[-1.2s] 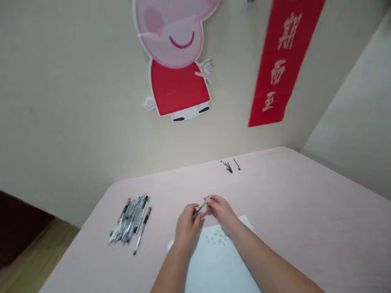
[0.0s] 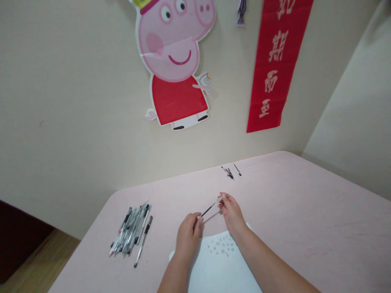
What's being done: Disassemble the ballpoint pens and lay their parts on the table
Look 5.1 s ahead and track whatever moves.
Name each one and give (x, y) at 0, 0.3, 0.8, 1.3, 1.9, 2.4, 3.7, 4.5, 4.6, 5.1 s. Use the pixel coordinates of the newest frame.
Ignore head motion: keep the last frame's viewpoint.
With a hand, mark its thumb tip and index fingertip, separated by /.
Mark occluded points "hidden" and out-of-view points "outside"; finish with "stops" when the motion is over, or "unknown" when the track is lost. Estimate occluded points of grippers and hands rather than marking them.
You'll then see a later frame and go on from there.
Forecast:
thin black ink refill: (208, 209) (203, 206) (203, 208) (204, 210) (201, 208) (200, 208) (215, 202) (213, 200) stops
right hand: (222, 194)/(221, 195) (221, 194)/(220, 197) (209, 203)/(209, 201) (213, 199)/(215, 202) (213, 209)/(209, 206) (213, 204)/(207, 202) (221, 204)/(215, 201) (212, 214)/(206, 213) (211, 215)/(207, 216) (210, 211)/(207, 214)

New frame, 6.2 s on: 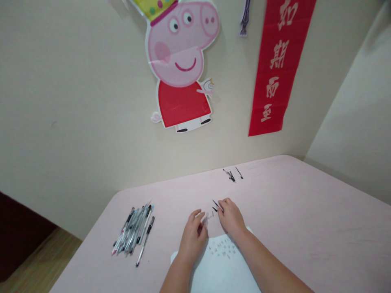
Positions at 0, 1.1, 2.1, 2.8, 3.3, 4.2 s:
clear pen barrel: (205, 220) hidden hidden hidden (221, 177) (221, 177)
thin black ink refill: (217, 205) (208, 200) hidden hidden hidden hidden
left hand: (202, 227)/(207, 214) (193, 222)/(197, 213) (196, 222)/(200, 215) (196, 223)/(200, 215) (197, 223)/(203, 222) (187, 219)/(192, 217)
right hand: (220, 207)/(216, 205) (212, 213)/(203, 203) (221, 179)/(215, 173) (215, 180)/(211, 176) (202, 224)/(194, 216) (206, 225)/(197, 222)

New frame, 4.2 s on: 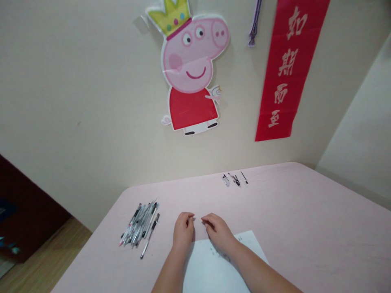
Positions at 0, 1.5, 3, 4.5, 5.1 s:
clear pen with black grip: (150, 236) (187, 222) (186, 228) (192, 224) (192, 225)
left hand: (191, 218)/(195, 217) (195, 219)/(197, 220) (198, 223)/(200, 220) (202, 224)/(205, 227) (201, 226)/(203, 227)
right hand: (208, 226)/(200, 222) (207, 224)/(201, 213) (211, 217)/(207, 215) (209, 222)/(206, 223) (207, 222)/(204, 225)

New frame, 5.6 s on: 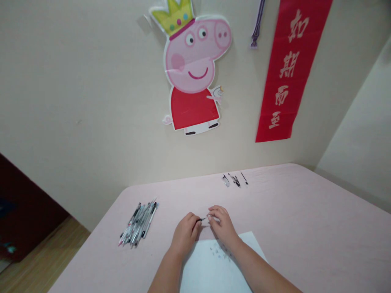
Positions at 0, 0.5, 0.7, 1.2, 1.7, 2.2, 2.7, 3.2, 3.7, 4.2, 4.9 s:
clear pen with black grip: (191, 224) (189, 224) (189, 223) (187, 221) (184, 219) (202, 227) (203, 226) (205, 221) (206, 217) (198, 210) (215, 182)
clear pen cap with black clip: (211, 216) (210, 215) (210, 216) (215, 196) (218, 180) stops
thin black ink refill: (203, 219) (203, 218) (204, 219) (205, 217) (220, 208) (224, 202) (215, 212) (208, 214) (207, 209) (201, 206) hidden
left hand: (200, 222)/(203, 225) (199, 222)/(202, 224) (199, 222)/(202, 223) (195, 221)/(200, 220) (188, 222)/(196, 215) (204, 229)/(210, 230) (203, 231)/(212, 231) (203, 229)/(207, 233) (201, 223)/(205, 224) (197, 221)/(202, 220) (197, 220)/(200, 223)
right hand: (210, 217)/(207, 217) (212, 222)/(207, 221) (211, 222)/(206, 215) (212, 217)/(210, 218) (228, 201)/(226, 202) (223, 206)/(221, 195) (222, 219)/(216, 210) (218, 216)/(211, 216) (210, 223)/(203, 212) (200, 218)/(195, 211) (215, 186)/(211, 181)

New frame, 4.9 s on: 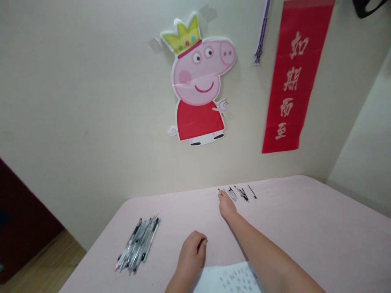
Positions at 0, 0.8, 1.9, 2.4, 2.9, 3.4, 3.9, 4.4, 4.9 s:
clear whitish pen: hidden hidden hidden hidden hidden hidden (152, 242) (158, 232) (163, 232)
left hand: (204, 241)/(208, 244) (202, 240)/(206, 243) (203, 241)/(207, 244) (203, 240)/(206, 243) (203, 239)/(207, 242) (204, 243)/(208, 245) (204, 240)/(206, 242) (157, 235)/(156, 232) (158, 237)/(160, 236)
right hand: (222, 199)/(217, 193) (223, 203)/(216, 196) (236, 211)/(232, 210) (229, 198)/(227, 201) (226, 220)/(222, 221) (219, 264)/(210, 267) (218, 260)/(209, 263) stops

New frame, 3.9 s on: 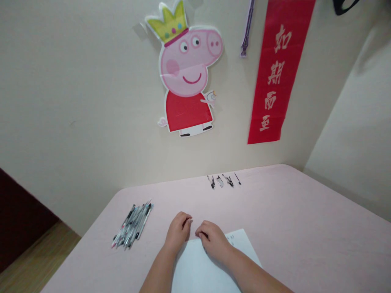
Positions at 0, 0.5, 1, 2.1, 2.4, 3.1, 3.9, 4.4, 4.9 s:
clear whitish pen: (144, 222) (148, 214) (154, 215) (196, 223) (195, 224) (191, 224) (195, 228) (198, 225) (197, 224)
left hand: (190, 219)/(193, 221) (148, 218)/(148, 216) (150, 219)/(152, 219) (196, 225)/(199, 226) (198, 225)/(201, 228) (197, 223)/(199, 225) (197, 229)/(198, 229) (201, 226)/(203, 231) (199, 226)/(201, 227)
right hand: (202, 234)/(194, 237) (202, 234)/(195, 237) (203, 235)/(195, 237) (204, 219)/(201, 220) (203, 222)/(201, 222) (209, 216)/(206, 216) (205, 220)/(202, 221) (206, 225)/(202, 226) (208, 224)/(204, 224)

